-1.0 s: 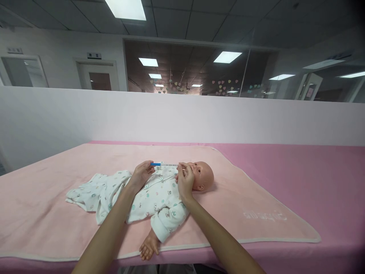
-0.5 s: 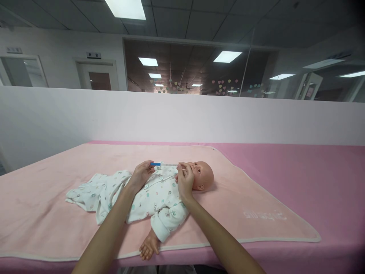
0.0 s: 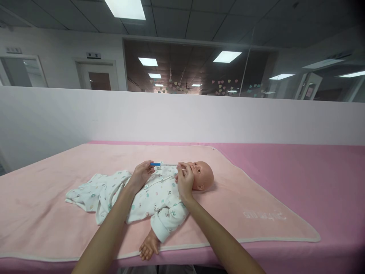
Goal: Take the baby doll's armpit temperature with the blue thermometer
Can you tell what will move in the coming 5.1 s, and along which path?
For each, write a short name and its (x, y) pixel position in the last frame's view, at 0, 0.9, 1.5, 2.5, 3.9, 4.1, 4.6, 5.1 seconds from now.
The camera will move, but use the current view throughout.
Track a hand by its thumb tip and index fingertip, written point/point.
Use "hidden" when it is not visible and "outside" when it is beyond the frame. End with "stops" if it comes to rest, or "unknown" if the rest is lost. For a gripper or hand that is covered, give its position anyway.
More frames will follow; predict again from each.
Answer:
blue-capped glass thermometer: (167, 164) (167, 165) (166, 165) (221, 207) stops
left hand: (150, 163)/(152, 163) (151, 164)/(154, 162) (151, 165)/(152, 162) (173, 177)/(172, 163) (175, 180)/(177, 179) stops
right hand: (180, 165)/(179, 164) (180, 166)/(179, 164) (180, 166)/(179, 164) (234, 221)/(234, 221) (180, 179)/(173, 174) stops

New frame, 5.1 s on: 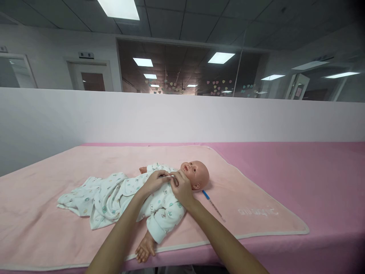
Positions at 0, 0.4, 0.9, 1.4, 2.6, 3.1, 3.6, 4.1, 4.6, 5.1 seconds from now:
left hand: (170, 178)/(172, 179) (169, 177)/(171, 179) (167, 177)/(172, 177) (167, 178)/(172, 180) (160, 185)/(163, 182) (159, 184)/(163, 182) (156, 183)/(161, 177) (157, 181)/(161, 173) (158, 182)/(161, 170) (155, 183)/(158, 167)
right hand: (174, 178)/(168, 175) (174, 179)/(168, 177) (173, 180)/(167, 177) (175, 181)/(166, 177) (171, 177)/(169, 178) (170, 177)/(168, 178) (170, 177)/(167, 178) (158, 178)/(158, 176) (159, 178)/(157, 180) (161, 179)/(157, 180)

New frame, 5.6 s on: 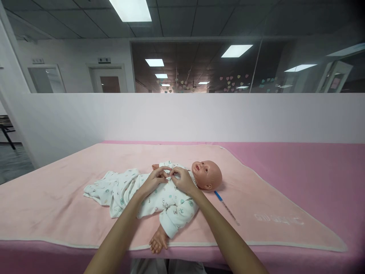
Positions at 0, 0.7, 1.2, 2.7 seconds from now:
left hand: (168, 181)/(173, 169) (168, 179)/(172, 172) (163, 178)/(165, 181) (155, 188)/(157, 186)
right hand: (173, 177)/(170, 178) (174, 177)/(170, 177) (172, 177)/(169, 178) (163, 183)/(164, 183)

